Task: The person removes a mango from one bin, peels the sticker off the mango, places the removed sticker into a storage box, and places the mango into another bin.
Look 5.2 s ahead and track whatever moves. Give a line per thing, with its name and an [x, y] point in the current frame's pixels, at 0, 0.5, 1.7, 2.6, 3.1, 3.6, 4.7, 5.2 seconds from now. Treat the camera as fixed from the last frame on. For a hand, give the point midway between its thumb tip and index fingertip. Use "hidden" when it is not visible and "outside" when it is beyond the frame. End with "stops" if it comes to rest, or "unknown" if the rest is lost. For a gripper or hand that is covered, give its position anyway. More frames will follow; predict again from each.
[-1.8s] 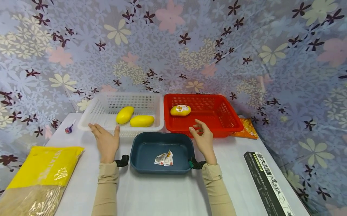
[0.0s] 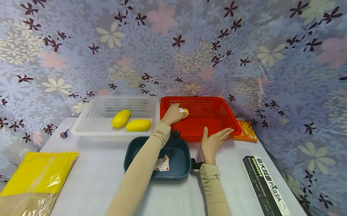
yellow mango: [181, 113] [180, 114] [187, 117] [185, 113] [172, 130] [162, 143] [171, 196] [163, 197]
white printed fruit sticker: [182, 110] hidden [188, 115] [184, 111] [173, 127] [162, 141] [172, 194] [165, 196]
left hand: [186, 108] [188, 107] [191, 117] [187, 113] [175, 129] [165, 142] [173, 191] [166, 195]

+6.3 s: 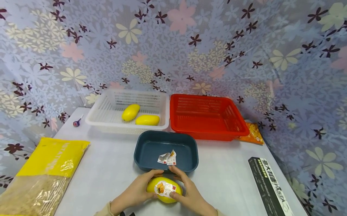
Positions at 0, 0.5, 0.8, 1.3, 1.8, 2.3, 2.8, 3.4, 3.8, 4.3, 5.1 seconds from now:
white printed fruit sticker: [165, 190] [167, 191] [168, 191] [171, 192] [171, 191] [162, 161] [151, 161] [151, 158] stops
left hand: [166, 183] [166, 186] [168, 185] [174, 185] [170, 183] [165, 149] [160, 151] [163, 147] [157, 134] [128, 121] [114, 118]
right hand: [175, 177] [171, 186] stops

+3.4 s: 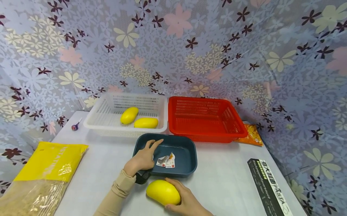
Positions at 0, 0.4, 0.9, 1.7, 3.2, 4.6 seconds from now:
yellow mango: [164, 193] [164, 192] [164, 192] [164, 193] [156, 116] [145, 127]
left hand: [162, 150] [155, 137] [126, 124] [112, 121] [111, 122] unknown
right hand: [169, 188] [169, 188] [168, 188] [169, 188] [163, 116] unknown

